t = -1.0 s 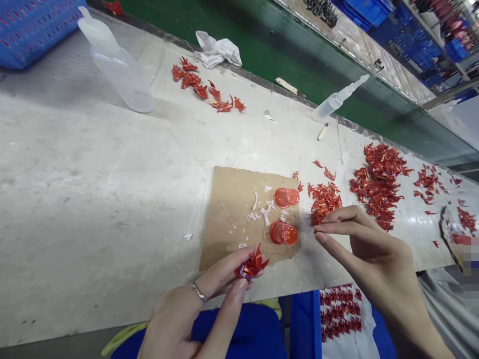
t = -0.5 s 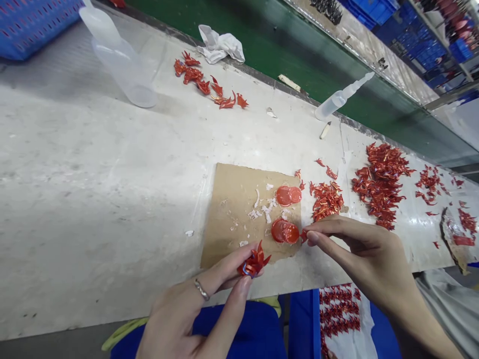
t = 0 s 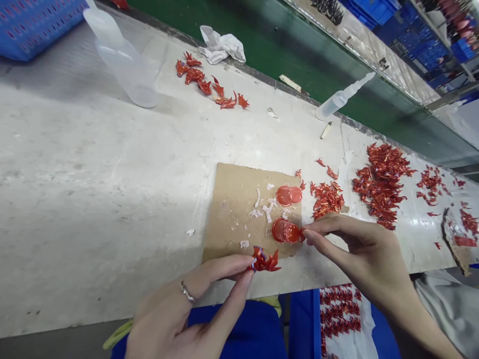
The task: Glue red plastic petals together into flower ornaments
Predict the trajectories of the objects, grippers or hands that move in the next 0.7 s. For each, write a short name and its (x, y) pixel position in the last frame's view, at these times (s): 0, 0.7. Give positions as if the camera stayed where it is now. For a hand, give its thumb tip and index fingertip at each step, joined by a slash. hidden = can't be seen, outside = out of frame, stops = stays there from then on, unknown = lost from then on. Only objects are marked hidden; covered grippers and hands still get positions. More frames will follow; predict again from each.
red plastic flower ornament: (263, 261) (274, 252)
red plastic petal: (301, 235) (331, 239)
left hand: (240, 273)/(243, 267) (251, 262)/(246, 289)
right hand: (304, 233)/(306, 238) (333, 229)/(331, 242)

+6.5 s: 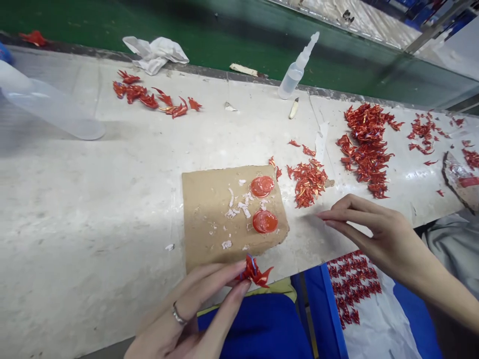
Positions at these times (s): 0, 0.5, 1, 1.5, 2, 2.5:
red plastic flower ornament: hidden (247, 266) (241, 259) (242, 250) (261, 246) (261, 252)
red plastic petal: hidden (294, 225) (275, 225) (278, 227) (292, 261) (272, 242)
right hand: (327, 223)/(314, 221) (294, 226)/(290, 227) (275, 220)/(274, 223) (280, 224)/(280, 227) (291, 249)/(293, 254) (271, 257)/(265, 261)

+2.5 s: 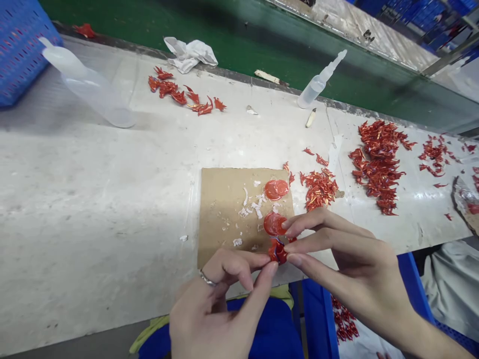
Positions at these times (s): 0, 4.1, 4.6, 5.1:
red plastic flower ornament: (278, 251) hidden hidden (265, 262)
red plastic petal: hidden (332, 204) (333, 225) (294, 227)
right hand: (288, 257)/(284, 259) (335, 204)/(334, 206) (330, 216)/(330, 226) (298, 222)/(299, 229)

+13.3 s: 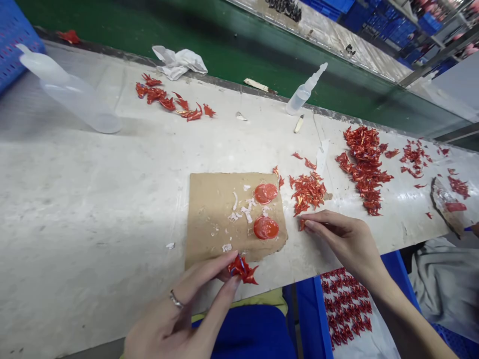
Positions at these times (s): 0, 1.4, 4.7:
red plastic flower ornament: (242, 269) (236, 252) (339, 298)
red plastic petal: (302, 223) (282, 234) hidden
left hand: (230, 273)/(227, 256) (222, 265)/(221, 256) unknown
right hand: (306, 223)/(300, 221) (289, 228)/(281, 228) (335, 311)/(325, 286)

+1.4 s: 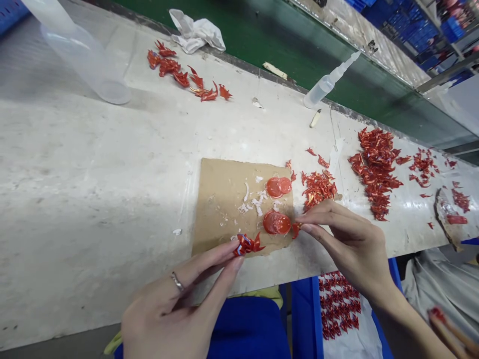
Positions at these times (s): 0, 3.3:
red plastic flower ornament: (248, 244) (350, 300)
right hand: (302, 224)/(296, 224) (347, 313)/(335, 287)

